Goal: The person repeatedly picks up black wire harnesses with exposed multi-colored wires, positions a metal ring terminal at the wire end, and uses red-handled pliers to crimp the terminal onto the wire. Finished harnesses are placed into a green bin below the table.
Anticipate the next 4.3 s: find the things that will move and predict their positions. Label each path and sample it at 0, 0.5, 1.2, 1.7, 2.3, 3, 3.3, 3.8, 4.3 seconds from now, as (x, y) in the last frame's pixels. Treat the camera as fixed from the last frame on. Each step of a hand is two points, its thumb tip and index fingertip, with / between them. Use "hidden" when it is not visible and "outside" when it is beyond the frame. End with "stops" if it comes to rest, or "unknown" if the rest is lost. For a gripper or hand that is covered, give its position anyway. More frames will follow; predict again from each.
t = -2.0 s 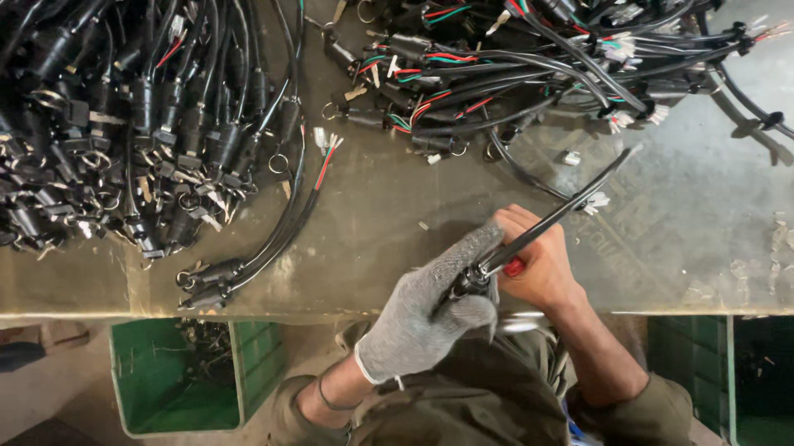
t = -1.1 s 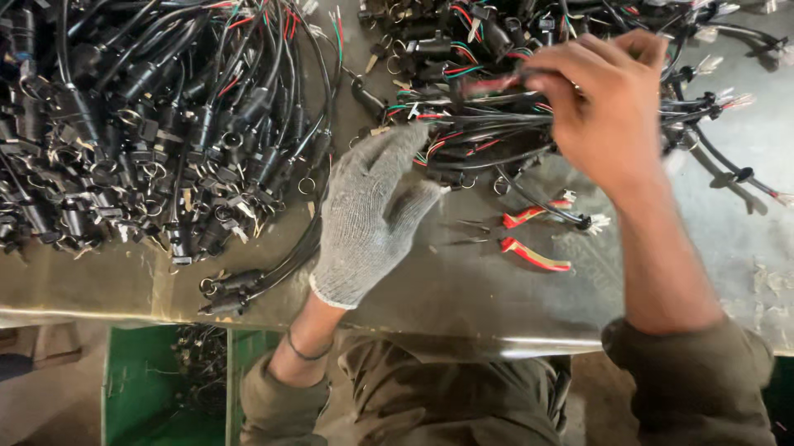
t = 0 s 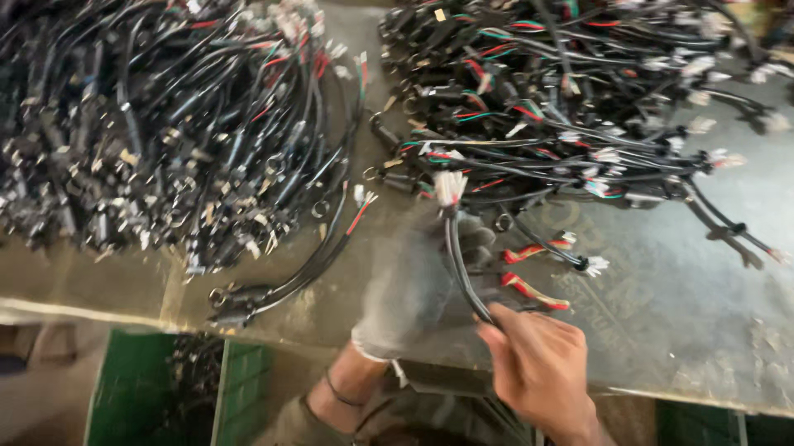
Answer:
black key-switch wire harness: (478, 307) (476, 283) (546, 339) (408, 264) (395, 304) (433, 263) (482, 234) (437, 266) (504, 221)
left hand: (449, 258)/(465, 238) (447, 269)/(458, 251) (512, 353)/(515, 337) (459, 286)/(459, 268) (473, 326)/(469, 305) (495, 329)/(483, 296) (490, 314)/(487, 271) (485, 353)/(499, 318) (490, 302)/(499, 275)
right hand: (478, 338)/(486, 325) (482, 297)/(480, 292) (722, 293)/(694, 315) (476, 304)/(488, 274) (490, 325)/(492, 287) (489, 331)/(492, 298) (501, 318)/(488, 307) (486, 339)/(463, 320) (500, 307)/(506, 284)

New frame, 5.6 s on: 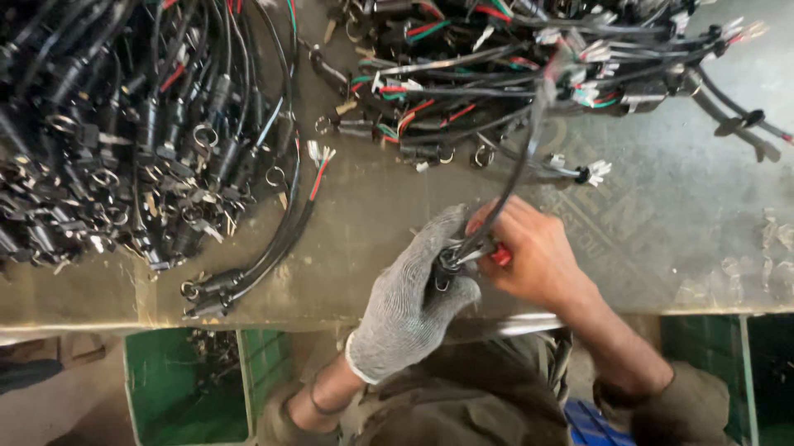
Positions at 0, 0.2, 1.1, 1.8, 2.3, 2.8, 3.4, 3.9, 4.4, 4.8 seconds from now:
red and yellow handled pliers: (498, 251) (496, 258) (491, 270) (509, 202) stops
black key-switch wire harness: (511, 186) (504, 191) (525, 270) hidden hidden hidden hidden hidden hidden hidden
black key-switch wire harness: hidden hidden hidden hidden (506, 110) (492, 194) (463, 206) (580, 291) (417, 180) (381, 216)
left hand: (475, 286)/(458, 210) (468, 278)/(445, 218) (467, 320)/(475, 249) (248, 179)/(163, 122) (434, 179)/(431, 126) (461, 194)/(481, 177) (441, 199)/(463, 197) (558, 321)/(561, 303) (447, 209)/(453, 187) (448, 234)/(447, 211)
right hand: (475, 257)/(486, 231) (481, 262)/(490, 237) (449, 276)/(467, 256) (475, 195)/(501, 141) (540, 100)/(519, 90) (483, 246)/(487, 233) (498, 231)/(486, 208) outside/(738, 280) (469, 242)/(492, 191) (491, 248)/(486, 210)

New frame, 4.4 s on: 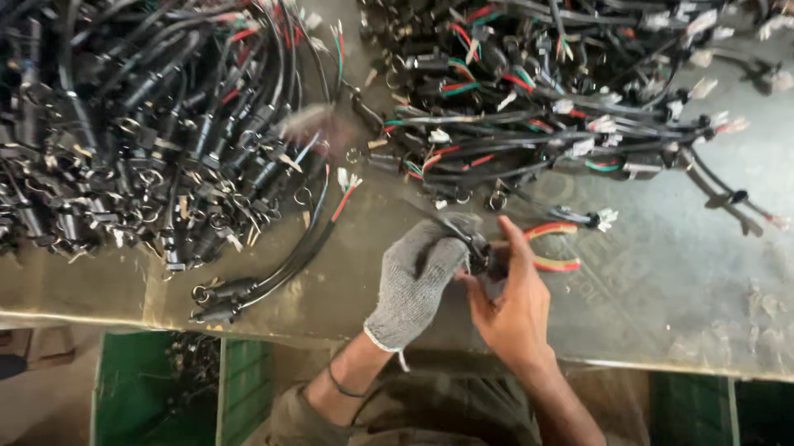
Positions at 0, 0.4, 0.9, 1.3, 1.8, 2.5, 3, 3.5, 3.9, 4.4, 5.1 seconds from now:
red and yellow handled pliers: (527, 249) (527, 249) (527, 249) (527, 249) (527, 249) (527, 249) (527, 249) (533, 245) (508, 287) (499, 294) (490, 302)
black key-switch wire harness: (434, 218) (397, 247) (380, 261) (378, 259) (418, 208) (396, 303) (494, 194) (489, 194) (532, 234) (510, 223) (549, 229)
left hand: (461, 248)/(468, 228) (459, 271)/(461, 249) (476, 290)/(475, 264) (469, 293)/(472, 272) (472, 272)/(468, 243) (474, 340)/(489, 308) (489, 283)/(495, 246) (452, 275)/(466, 261) (458, 294)/(472, 255) (474, 319)/(462, 250) (457, 309)/(454, 246)
right hand: (475, 283)/(501, 237) (495, 291)/(495, 254) (495, 292)/(488, 257) (473, 295)/(472, 266) (484, 277)/(470, 262) (472, 323)/(449, 303) (492, 278)/(490, 259) (520, 265)/(537, 238) (481, 290)/(497, 268) (482, 303)/(493, 280) (471, 308)/(485, 287)

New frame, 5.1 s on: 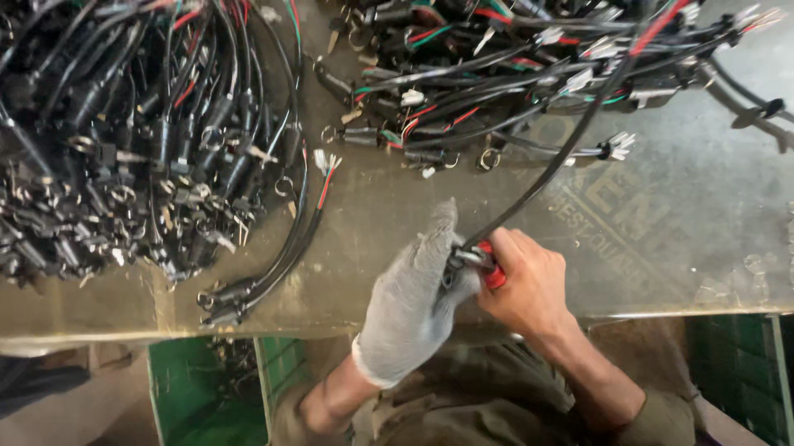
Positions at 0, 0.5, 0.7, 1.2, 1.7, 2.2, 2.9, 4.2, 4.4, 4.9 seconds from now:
red and yellow handled pliers: (490, 265) (488, 228) (508, 200) stops
black key-switch wire harness: (546, 177) (477, 171) (200, 163) hidden hidden hidden hidden hidden hidden hidden
black key-switch wire harness: hidden hidden hidden (488, 122) (530, 220) (458, 243) (553, 274) (370, 259) (371, 249) (393, 185)
left hand: (456, 277)/(443, 212) (429, 273)/(409, 224) (252, 194)/(199, 150) (377, 172)/(335, 124) (482, 242)/(495, 219) (393, 234)/(419, 219) (539, 288)/(512, 262) (481, 256)/(468, 234) (482, 261)/(472, 234) (474, 261)/(475, 227)
right hand: (476, 272)/(488, 248) (472, 240)/(491, 212) (488, 183)/(505, 132) (510, 129)/(501, 117) (538, 243)/(514, 237) (455, 264)/(466, 257) outside/(728, 304) (490, 252)/(483, 223) (487, 256)/(486, 224) (487, 252)/(473, 231)

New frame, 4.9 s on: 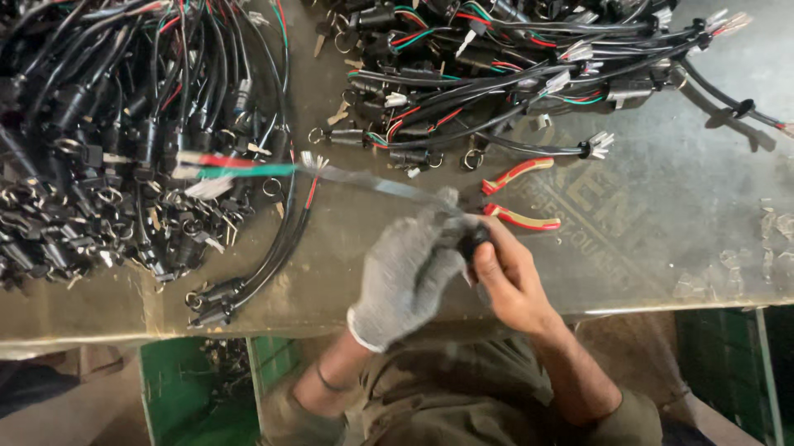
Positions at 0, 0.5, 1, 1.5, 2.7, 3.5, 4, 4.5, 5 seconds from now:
red and yellow handled pliers: (491, 199) (491, 199) (491, 199) (497, 198) (491, 254) (497, 272) (497, 265) (499, 271) (486, 271)
black key-switch wire harness: (378, 185) (373, 214) (469, 146) (458, 141) (516, 166) (519, 201) (536, 175) (562, 187) (553, 185)
left hand: (458, 258)/(457, 225) (462, 273)/(468, 234) (463, 252)/(473, 238) (427, 234)/(443, 219) (468, 283)/(444, 210) (448, 279)/(457, 227) (476, 285)/(447, 222) (457, 278)/(451, 231) (449, 273)/(449, 219)
right hand: (472, 250)/(459, 229) (466, 254)/(465, 265) (466, 249)/(452, 251) (481, 232)/(506, 181) (479, 265)/(477, 238) (489, 267)/(502, 255) (488, 266)/(497, 245) (487, 273)/(498, 255) (475, 276)/(483, 253)

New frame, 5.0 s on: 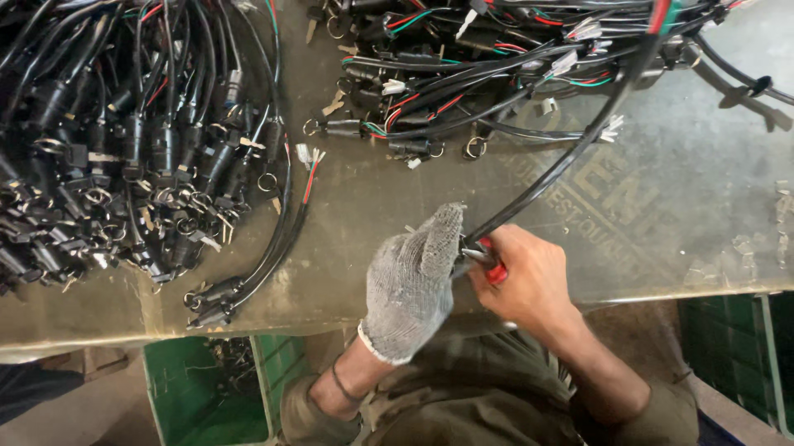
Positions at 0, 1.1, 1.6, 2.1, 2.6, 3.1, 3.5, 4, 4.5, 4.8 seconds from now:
red and yellow handled pliers: (490, 261) (518, 192) stops
black key-switch wire harness: hidden hidden (506, 52) (540, 107) (613, 211) (452, 235) (539, 247) (591, 258) (394, 192) (389, 226)
left hand: (452, 264)/(451, 209) (258, 164)/(191, 123) (432, 153)/(381, 71) (437, 178)/(428, 158) (456, 246)/(454, 211) (418, 218)/(448, 202) (509, 272)/(523, 239) (519, 288)/(512, 258) (443, 211)/(437, 185) (452, 238)/(445, 213)
right hand: (478, 266)/(485, 242) (476, 114)/(473, 75) (542, 49)/(530, 35) (558, 90)/(545, 101) (646, 215)/(583, 230) (463, 261)/(464, 259) (504, 299)/(488, 203) outside/(762, 230) (474, 230)/(497, 187) (492, 238)/(478, 206)

